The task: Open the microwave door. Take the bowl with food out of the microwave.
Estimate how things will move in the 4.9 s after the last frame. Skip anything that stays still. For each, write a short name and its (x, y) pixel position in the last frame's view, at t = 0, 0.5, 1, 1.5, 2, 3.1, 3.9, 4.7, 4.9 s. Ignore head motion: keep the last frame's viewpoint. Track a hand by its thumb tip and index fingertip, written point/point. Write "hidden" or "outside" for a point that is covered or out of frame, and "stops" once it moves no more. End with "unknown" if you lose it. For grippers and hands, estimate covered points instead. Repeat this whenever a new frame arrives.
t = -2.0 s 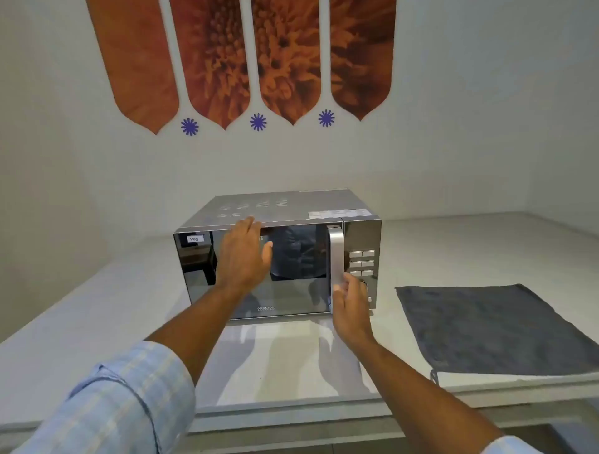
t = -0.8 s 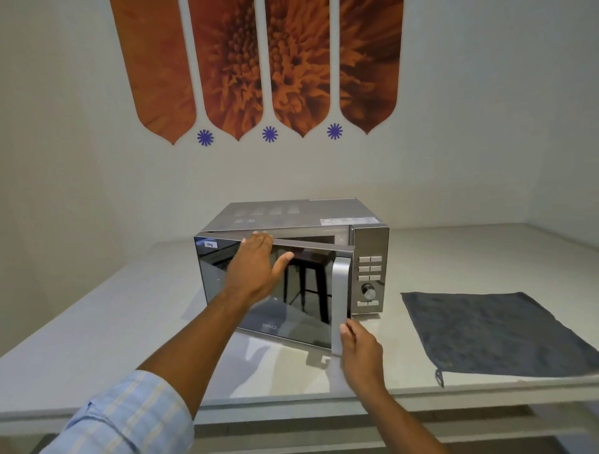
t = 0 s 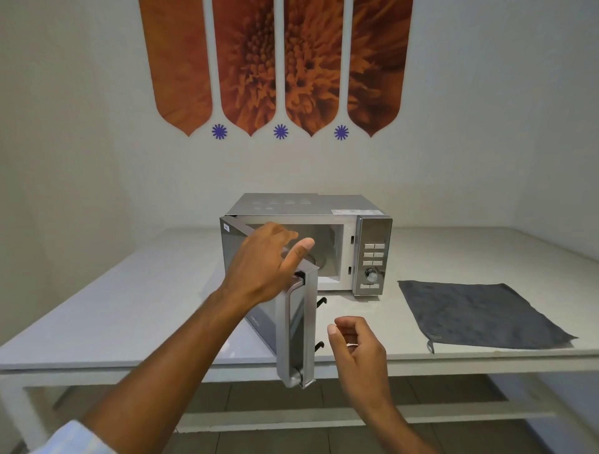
mirrored microwave door with silver handle: (263, 293) (243, 302) (227, 292) stops
small glass bowl of orange food: hidden (293, 254) (293, 254) (293, 254) (293, 254) (292, 254) (303, 260) (372, 284) (401, 289)
left hand: (307, 240)/(295, 234) (290, 274)/(273, 248) (313, 295)/(299, 256) (304, 246)/(294, 239) (288, 242)/(277, 241) (277, 243)/(279, 245) (285, 251)/(288, 248) (345, 261)/(358, 267) (377, 262)/(388, 267)
right hand: (332, 325)/(335, 321) (293, 334)/(299, 323) (292, 316)/(294, 315) (319, 270)/(326, 262) (316, 240)/(323, 239) (303, 240)/(296, 242) (320, 245)/(310, 247) (394, 276)/(391, 270) (423, 283)/(418, 279)

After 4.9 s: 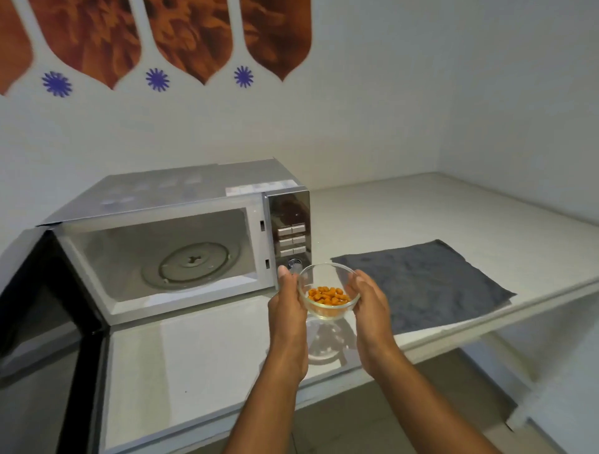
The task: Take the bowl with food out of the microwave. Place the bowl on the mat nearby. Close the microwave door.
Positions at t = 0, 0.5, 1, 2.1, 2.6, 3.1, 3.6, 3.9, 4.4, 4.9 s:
mirrored microwave door with silver handle: (36, 344) (36, 344) (36, 344) (36, 344) (36, 344) (36, 344) (36, 344) (36, 344) (36, 344) (64, 374)
small glass bowl of orange food: (328, 291) (394, 283) (412, 271) (409, 266) stops
left hand: (287, 267)/(308, 265) (357, 258)/(383, 265) (383, 248)/(408, 261) (382, 248)/(390, 251) (359, 249)/(358, 249) (283, 252)/(300, 233) outside/(107, 203) unknown
right hand: (355, 277)/(349, 268) (419, 274)/(416, 268) (436, 262)/(424, 264) (431, 259)/(430, 257) (434, 261)/(446, 248) (412, 262)/(414, 230) (272, 318)/(278, 229) outside outside outside

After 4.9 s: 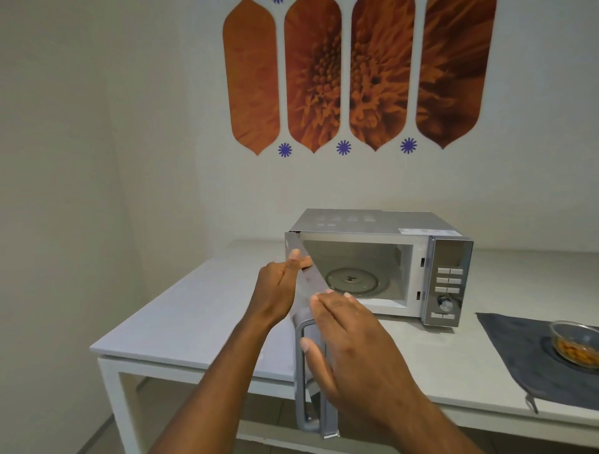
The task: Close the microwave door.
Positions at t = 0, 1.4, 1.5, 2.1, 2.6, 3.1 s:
mirrored microwave door with silver handle: (305, 314) (349, 285) (349, 284) (349, 279) stops
left hand: (297, 249)/(315, 268) (387, 261)/(378, 234) (387, 262)/(379, 233) (383, 257)/(377, 231) (389, 255)/(377, 232) (394, 255)/(379, 237)
right hand: (298, 347)/(309, 308) (434, 278)/(426, 242) (434, 275)/(426, 238) (434, 269)/(426, 234) (435, 263)/(425, 231) (425, 260)/(424, 234)

